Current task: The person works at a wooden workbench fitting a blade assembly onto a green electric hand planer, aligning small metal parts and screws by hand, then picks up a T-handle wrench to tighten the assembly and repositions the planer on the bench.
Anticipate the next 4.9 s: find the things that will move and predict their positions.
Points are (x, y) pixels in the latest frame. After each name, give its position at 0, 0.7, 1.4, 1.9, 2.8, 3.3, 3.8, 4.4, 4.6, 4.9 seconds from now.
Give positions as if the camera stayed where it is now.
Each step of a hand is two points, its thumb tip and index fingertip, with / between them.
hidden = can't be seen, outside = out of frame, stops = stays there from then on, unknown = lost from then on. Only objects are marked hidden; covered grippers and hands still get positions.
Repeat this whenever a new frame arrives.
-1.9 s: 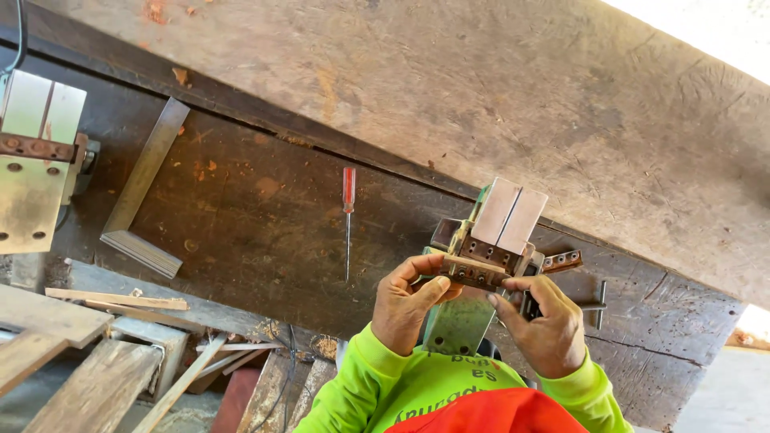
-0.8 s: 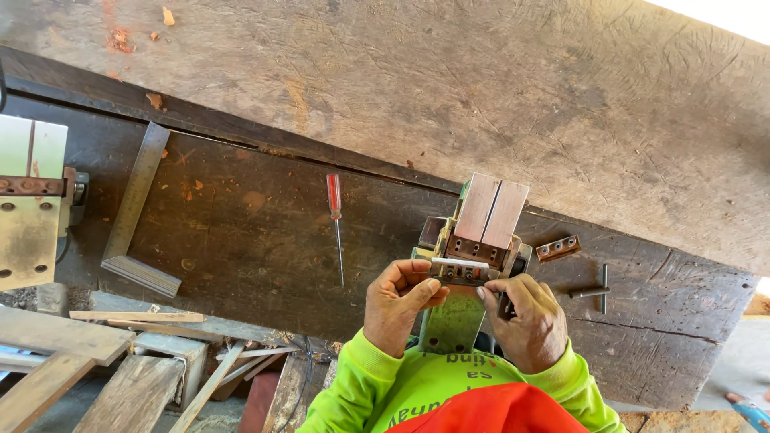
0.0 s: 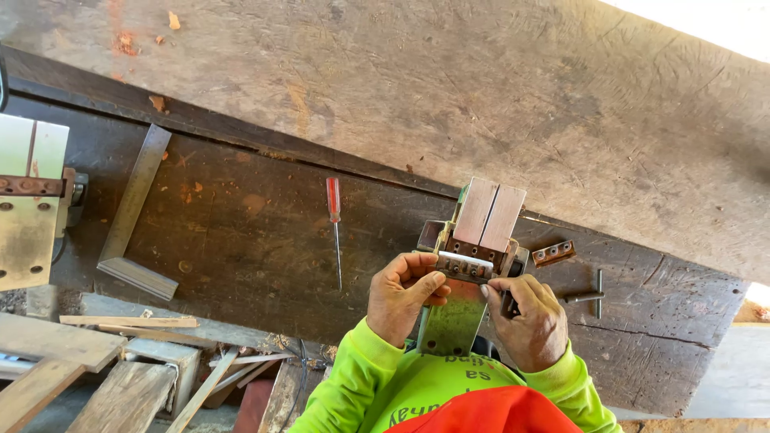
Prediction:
green electric hand planer: (470, 265) (470, 265) (470, 265) (470, 265) (470, 265) (470, 265) (457, 259) (444, 264) (435, 281) (431, 279)
slotted planer blade assembly: (464, 266) (475, 256) (480, 251) (482, 252) (482, 252) (482, 251) (453, 270) stops
dark slotted planer blade assembly: (510, 304) (515, 297) (519, 290) (516, 293) (519, 296) (520, 301) (576, 314) (554, 306) (550, 302) (548, 309)
left hand: (438, 275)/(436, 261) (445, 265)/(448, 246) (451, 258)/(451, 239) (436, 267)/(450, 247) (438, 270)/(451, 251) (440, 271)/(451, 248) (424, 266)/(417, 242) (422, 285)/(420, 261) (414, 305)/(413, 281) (403, 306)/(401, 283)
right hand: (486, 290)/(494, 285) (493, 282)/(503, 277) (498, 275)/(509, 270) (496, 277)/(502, 260) (496, 281)/(506, 267) (497, 283)/(508, 262) (548, 310)/(572, 292) (541, 306)/(561, 290) (534, 304)/(556, 285) (527, 312)/(548, 290)

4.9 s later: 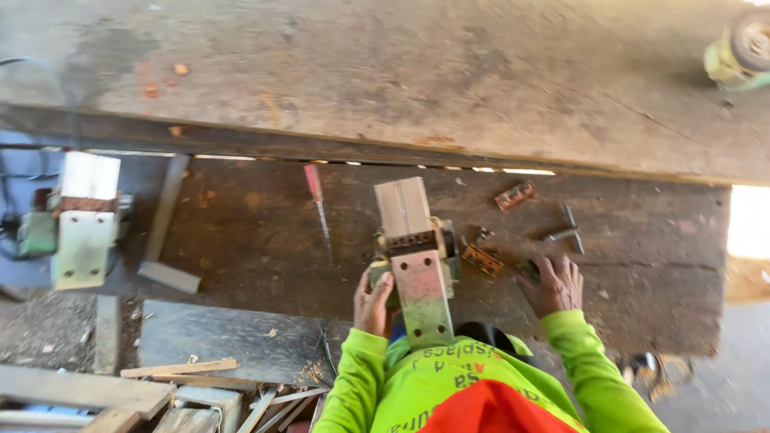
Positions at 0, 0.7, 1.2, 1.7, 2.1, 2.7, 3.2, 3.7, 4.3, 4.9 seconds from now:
rusty three-hole clamp plate: (482, 260) (482, 260) (482, 260) (587, 126) (574, 134) (493, 189) (404, 272) (400, 245) (402, 243) (413, 246)
left hand: (385, 277)/(385, 264) (399, 275)/(394, 260) (391, 288)/(389, 268) (387, 284)/(389, 265) (389, 284)/(389, 263) (382, 284)/(366, 252) (384, 293)/(371, 285) (389, 268)/(382, 263) (390, 263)/(387, 257) (394, 260)/(381, 243)
right hand: (516, 282)/(528, 255) (504, 277)/(508, 264) (499, 276)/(501, 265) (591, 153)/(580, 157) (580, 149)/(574, 157) (519, 201)/(514, 209) (439, 274)/(445, 259) (432, 253)/(439, 249) (434, 252)/(440, 249) (532, 237)/(535, 232)

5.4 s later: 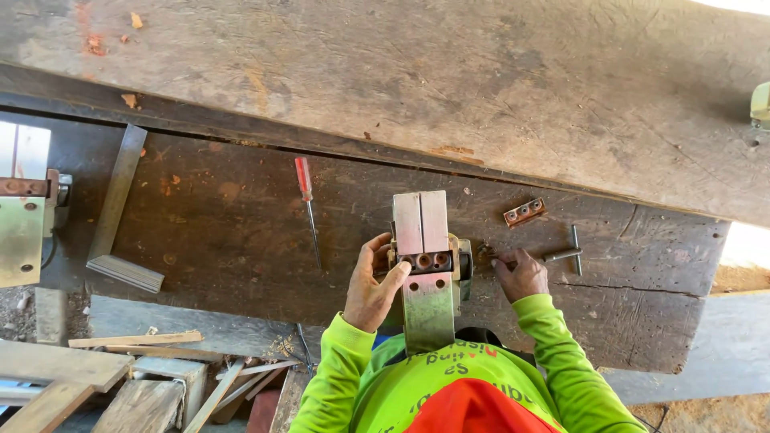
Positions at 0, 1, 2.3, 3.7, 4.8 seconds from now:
small metal bolt: (493, 256) (439, 257) hidden hidden (430, 263)
left hand: (405, 266)/(391, 236) (407, 263)/(390, 233) (402, 261)/(384, 229) (404, 257)/(388, 222) (399, 256)/(387, 221)
right hand: (495, 262)/(505, 260) (447, 266)/(441, 255) (420, 260)/(441, 260) (430, 270)/(436, 259) (425, 273)/(442, 263)

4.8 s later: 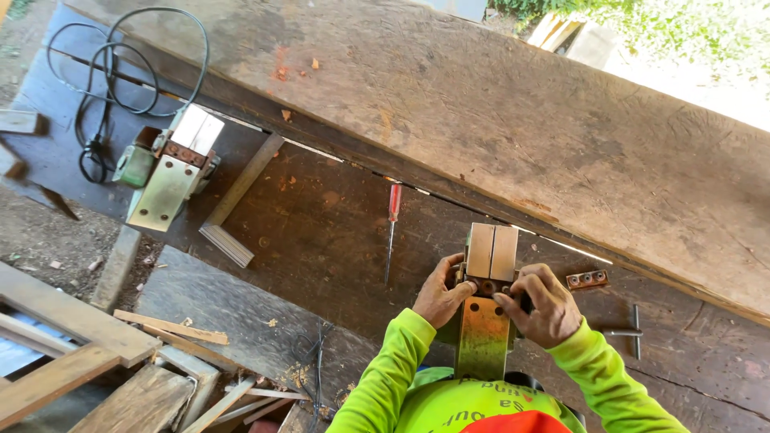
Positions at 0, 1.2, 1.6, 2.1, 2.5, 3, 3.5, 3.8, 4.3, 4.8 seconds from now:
right hand: (499, 298)/(518, 291) (504, 296)/(514, 288) (500, 295)/(514, 293) (503, 296)/(514, 291) (500, 299)/(512, 289) (504, 298)/(516, 294) (508, 300)/(517, 295) (507, 300)/(517, 296) (514, 296)/(527, 292) (517, 296)/(529, 294)

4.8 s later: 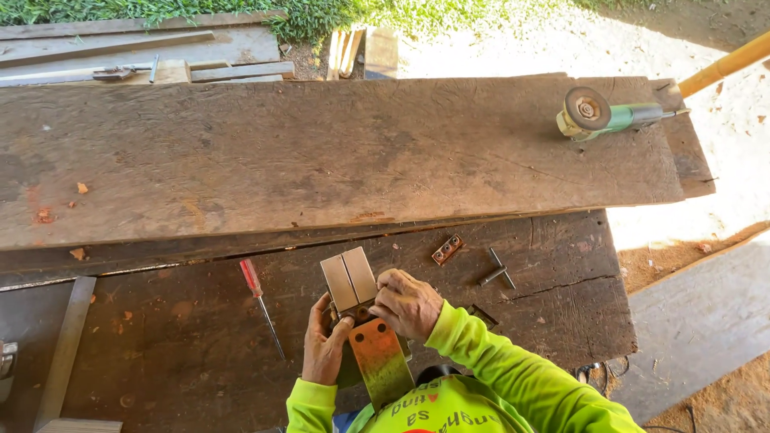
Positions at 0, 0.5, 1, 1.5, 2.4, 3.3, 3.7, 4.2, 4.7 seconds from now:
small metal bolt: hidden hidden hidden hidden hidden (437, 292) (391, 301) hidden hidden
right hand: (376, 313)/(384, 306) (376, 313)/(381, 305) (381, 310)/(382, 303) (379, 313)/(381, 303) (382, 312)/(383, 302) (445, 294)/(451, 288) (400, 302)/(401, 294) (356, 328)/(344, 318) (339, 330)/(347, 319)

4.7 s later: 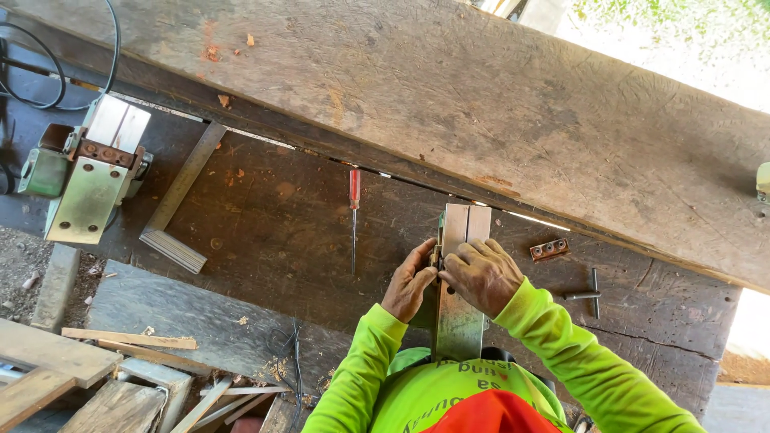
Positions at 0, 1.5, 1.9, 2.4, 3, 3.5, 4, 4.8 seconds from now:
green electric hand planer: (462, 283) (460, 283) (458, 280) (465, 274) (466, 269) (475, 259) (479, 245) (476, 256)
left hand: (433, 270)/(434, 240) (424, 261)/(429, 240) (422, 262)/(427, 239) (438, 258)/(434, 232) (433, 242)/(435, 221) (441, 230)/(442, 211) (458, 232)/(447, 197) (459, 238)/(450, 203)
right hand: (443, 276)/(455, 269) (444, 269)/(458, 267) (445, 269)/(449, 262) (455, 261)/(460, 255) (464, 241)/(474, 241) (468, 234)/(484, 234) (476, 231)/(477, 227) (484, 218)/(486, 213)

